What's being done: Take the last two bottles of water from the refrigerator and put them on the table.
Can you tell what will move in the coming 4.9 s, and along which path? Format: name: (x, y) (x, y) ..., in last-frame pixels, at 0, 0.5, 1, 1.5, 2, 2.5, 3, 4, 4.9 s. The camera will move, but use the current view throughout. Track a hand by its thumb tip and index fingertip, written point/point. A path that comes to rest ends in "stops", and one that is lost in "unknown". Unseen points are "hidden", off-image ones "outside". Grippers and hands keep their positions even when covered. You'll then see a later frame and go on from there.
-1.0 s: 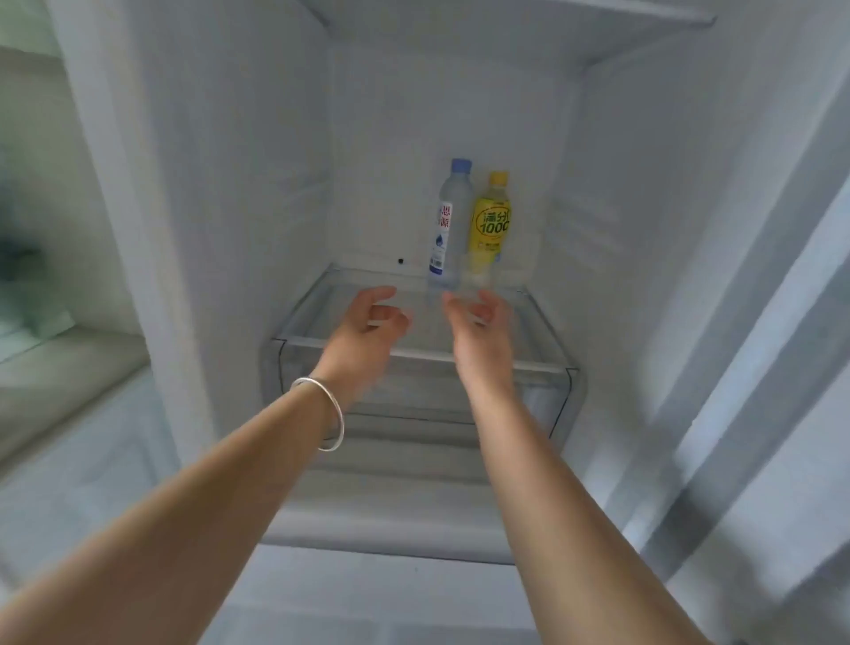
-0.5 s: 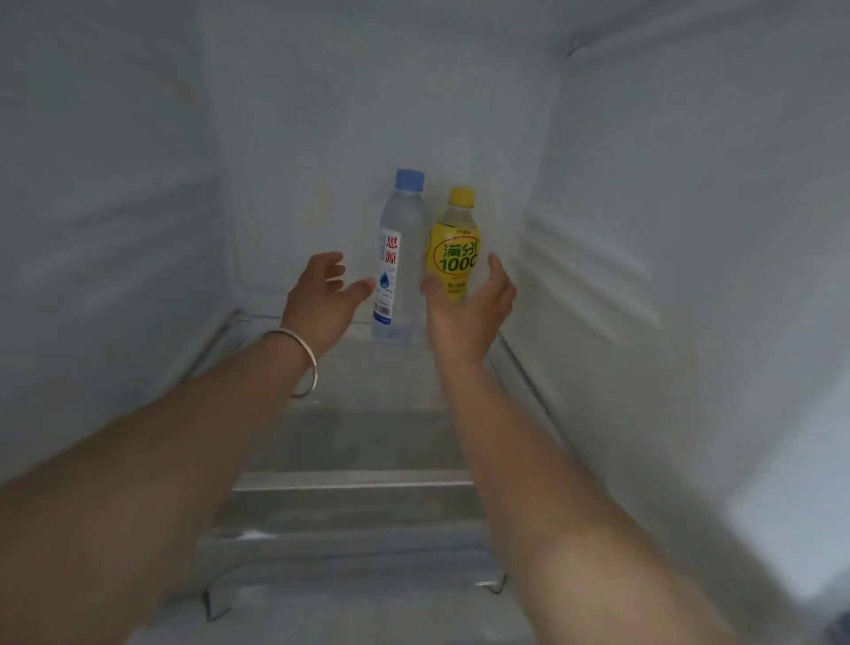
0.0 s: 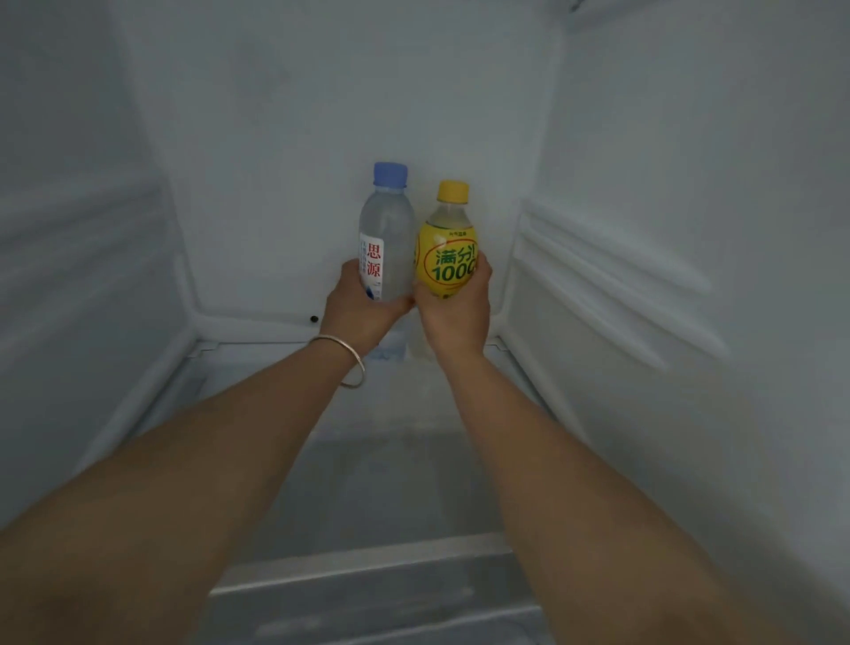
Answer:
clear water bottle with light blue cap and white label: (386, 259) (380, 258) (333, 464) hidden hidden hidden hidden outside outside
bottle with yellow cap and yellow label: (446, 269) (451, 267) (544, 487) hidden hidden hidden hidden outside outside
left hand: (418, 297)/(382, 271) (416, 292)/(378, 277) (414, 538)/(357, 467) unknown
right hand: (409, 278)/(460, 250) (410, 281)/(451, 274) (456, 487)/(543, 468) unknown

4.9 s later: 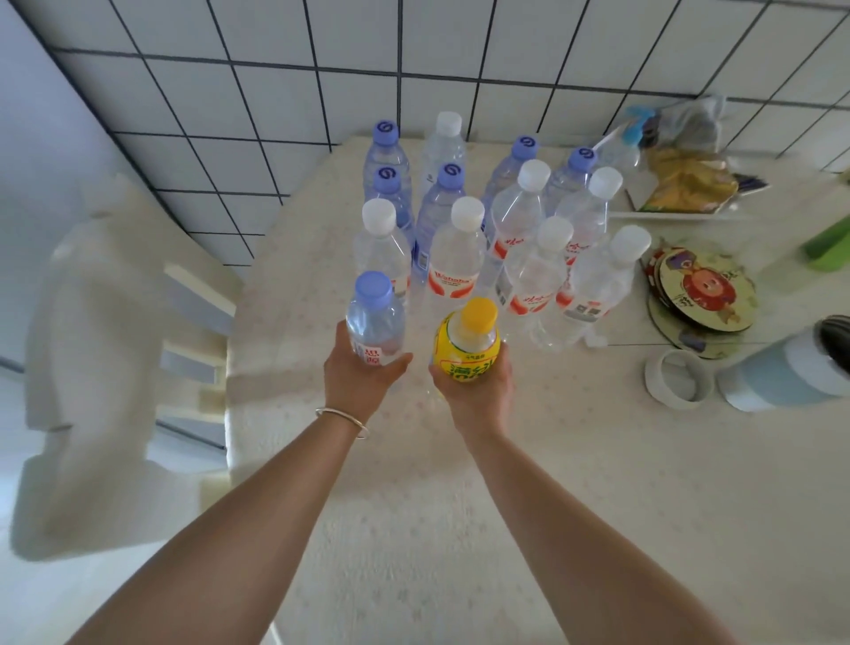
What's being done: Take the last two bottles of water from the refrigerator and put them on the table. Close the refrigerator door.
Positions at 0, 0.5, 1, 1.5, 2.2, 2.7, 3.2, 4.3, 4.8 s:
left hand: (410, 353)/(363, 316) (352, 400)/(296, 366) unknown
right hand: (428, 368)/(473, 342) (456, 370)/(500, 318) unknown

